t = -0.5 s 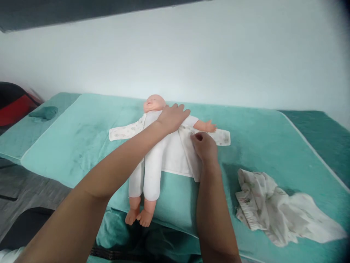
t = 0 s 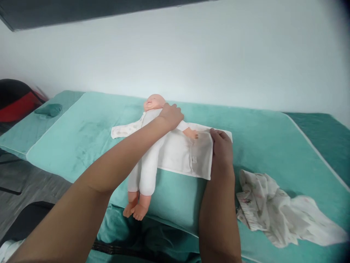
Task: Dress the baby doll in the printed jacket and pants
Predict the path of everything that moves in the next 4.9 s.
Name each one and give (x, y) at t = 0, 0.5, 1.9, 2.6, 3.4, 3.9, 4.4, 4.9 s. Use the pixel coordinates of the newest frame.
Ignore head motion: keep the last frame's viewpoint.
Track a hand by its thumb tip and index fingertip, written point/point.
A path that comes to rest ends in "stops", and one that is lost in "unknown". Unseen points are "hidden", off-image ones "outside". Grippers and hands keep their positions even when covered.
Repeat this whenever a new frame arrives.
baby doll: (154, 142) (162, 143) (147, 144) (147, 144) (144, 149) (153, 129) (134, 137) (134, 137)
printed baby jacket: (178, 148) (177, 144) (142, 139) (141, 141) (149, 139) (159, 120) (154, 123) (154, 123)
printed baby pants: (282, 211) (282, 211) (282, 211) (282, 211) (282, 211) (282, 211) (282, 211) (277, 203)
left hand: (172, 122)/(178, 122) (188, 125)/(192, 125) (121, 137)/(124, 133) (120, 137)/(120, 128) (142, 142)/(147, 136) (150, 123)/(153, 121) unknown
right hand: (211, 129)/(212, 135) (186, 140)/(190, 121) (159, 130)/(166, 133) (168, 152)/(171, 148) (169, 149)/(174, 144) (172, 133)/(177, 124) (179, 161)/(180, 154) (256, 208)/(270, 198)

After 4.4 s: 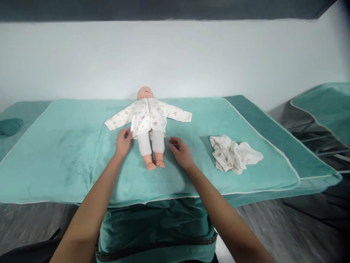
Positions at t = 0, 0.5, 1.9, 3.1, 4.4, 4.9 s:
printed baby pants: (234, 154) (234, 151) (110, 171) (126, 189) (155, 173) (155, 161)
right hand: (171, 144)/(170, 139) (225, 159)/(231, 150) (130, 152)/(141, 155) (136, 171)/(136, 172) (166, 157)/(162, 154) (170, 143)/(164, 141)

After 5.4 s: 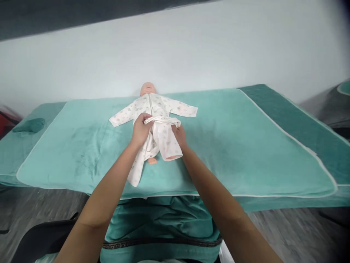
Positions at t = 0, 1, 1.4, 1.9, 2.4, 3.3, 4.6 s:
printed baby pants: (156, 142) (151, 139) (148, 141) (150, 139) (147, 141) (160, 156) (157, 157)
left hand: (152, 122)/(151, 117) (151, 129)/(151, 121) (145, 123)/(145, 122) (149, 128)/(151, 124) (145, 123)/(147, 124) (148, 149)/(150, 151) (138, 149)/(141, 153)
right hand: (170, 124)/(167, 122) (154, 115)/(160, 120) (148, 129)/(147, 129) (152, 120)/(152, 120) (151, 136)/(145, 128) (152, 142)/(150, 142) (150, 145)/(148, 144)

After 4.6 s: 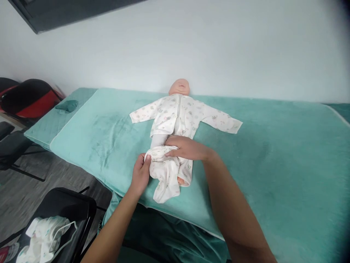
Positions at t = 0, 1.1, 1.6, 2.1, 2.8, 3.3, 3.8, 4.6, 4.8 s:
printed baby jacket: (178, 115) (178, 115) (178, 115) (178, 115) (178, 115) (178, 115) (177, 111) (187, 117) (188, 118)
printed baby pants: (170, 170) (165, 163) (162, 159) (163, 159) (164, 155) (167, 158) stops
left hand: (150, 155)/(153, 159) (151, 158)/(147, 168) (149, 139)/(148, 148) (147, 155)/(147, 160) (148, 146)/(147, 149) (157, 131)/(157, 125) (149, 122)/(149, 125) (147, 133)/(151, 129) (147, 133)/(151, 130)
right hand: (164, 154)/(163, 151) (166, 145)/(162, 145) (159, 156)/(161, 148) (165, 147)/(156, 139) (167, 144)/(161, 140) (179, 128)/(186, 129) (187, 123)/(189, 126) (237, 132)/(238, 133) (239, 138)/(239, 139)

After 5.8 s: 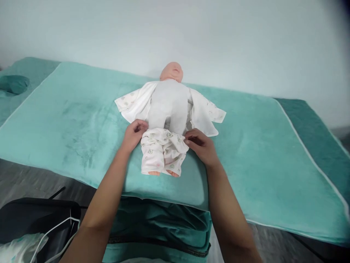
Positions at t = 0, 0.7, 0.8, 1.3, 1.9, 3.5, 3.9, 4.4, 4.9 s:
baby doll: (168, 108) (168, 108) (168, 108) (168, 108) (168, 108) (170, 100) (170, 100) (171, 97) (170, 97)
printed baby pants: (163, 151) (166, 150) (165, 146) (169, 136) (168, 131) (169, 129) stops
left hand: (148, 129)/(148, 127) (150, 131)/(149, 131) (150, 124)/(149, 125) (154, 103)/(153, 103) (157, 90)/(155, 89) (157, 108)/(158, 106) (156, 105)/(155, 105) (154, 105)/(154, 101) (155, 106)/(156, 100)
right hand: (184, 141)/(185, 138) (185, 138)/(188, 137) (184, 136)/(188, 135) (187, 107)/(191, 110) (185, 94)/(189, 99) (181, 106)/(181, 104) (181, 105)/(181, 102) (184, 106)/(182, 102) (185, 105)/(182, 103)

